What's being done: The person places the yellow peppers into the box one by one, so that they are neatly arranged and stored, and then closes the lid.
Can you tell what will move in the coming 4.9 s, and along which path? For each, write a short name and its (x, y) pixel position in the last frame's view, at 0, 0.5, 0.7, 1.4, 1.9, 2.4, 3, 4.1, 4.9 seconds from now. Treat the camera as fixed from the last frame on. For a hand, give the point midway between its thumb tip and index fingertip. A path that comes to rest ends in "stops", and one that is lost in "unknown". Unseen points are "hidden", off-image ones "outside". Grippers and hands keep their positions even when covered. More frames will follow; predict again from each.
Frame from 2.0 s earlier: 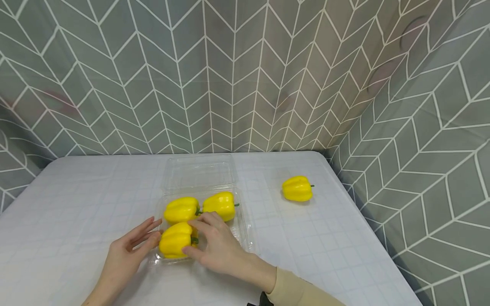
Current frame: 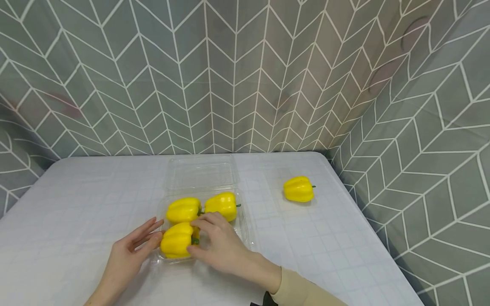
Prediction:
right hand: (185, 239) (187, 237) (189, 235) (195, 227) (199, 224) (207, 218) (217, 209) (242, 192) (260, 183)

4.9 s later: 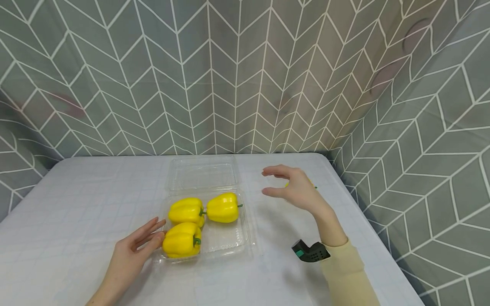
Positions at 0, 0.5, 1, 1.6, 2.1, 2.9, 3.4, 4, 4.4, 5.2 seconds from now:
right hand: (261, 183) (266, 181) (272, 180) (283, 177) (289, 177) (294, 177) (296, 179) (298, 181) (299, 182) (299, 186)

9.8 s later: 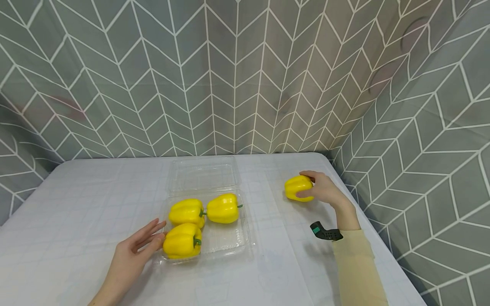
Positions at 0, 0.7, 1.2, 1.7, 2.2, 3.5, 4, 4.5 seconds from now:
yellow bell pepper: (299, 189) (299, 188) (297, 186) (296, 185) (296, 185) (295, 183) (291, 183) (285, 184)
right hand: (298, 185) (297, 184) (297, 182) (296, 181) (295, 181) (294, 179) (291, 180) (285, 181)

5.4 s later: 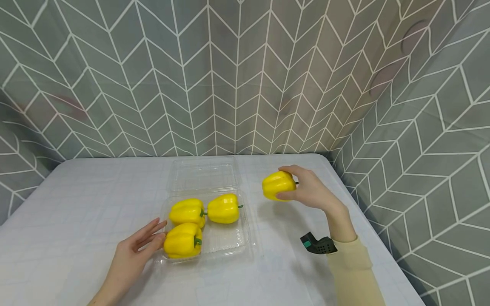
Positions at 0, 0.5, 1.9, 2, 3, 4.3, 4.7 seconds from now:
yellow bell pepper: (279, 186) (274, 187) (256, 196) (256, 196) (249, 201) (239, 209) (235, 213)
right hand: (277, 184) (272, 184) (254, 194) (253, 195) (246, 200) (236, 209) (230, 213)

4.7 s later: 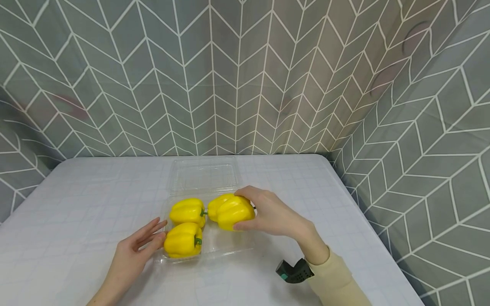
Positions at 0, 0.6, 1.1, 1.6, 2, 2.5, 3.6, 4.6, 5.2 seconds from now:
yellow bell pepper: (236, 213) (227, 223) (222, 229) (223, 230) (225, 230) (227, 231) (226, 233) (224, 236) (223, 237)
right hand: (231, 214) (222, 224) (218, 230) (220, 230) (224, 228) (227, 230) (228, 231) (227, 236) (225, 235)

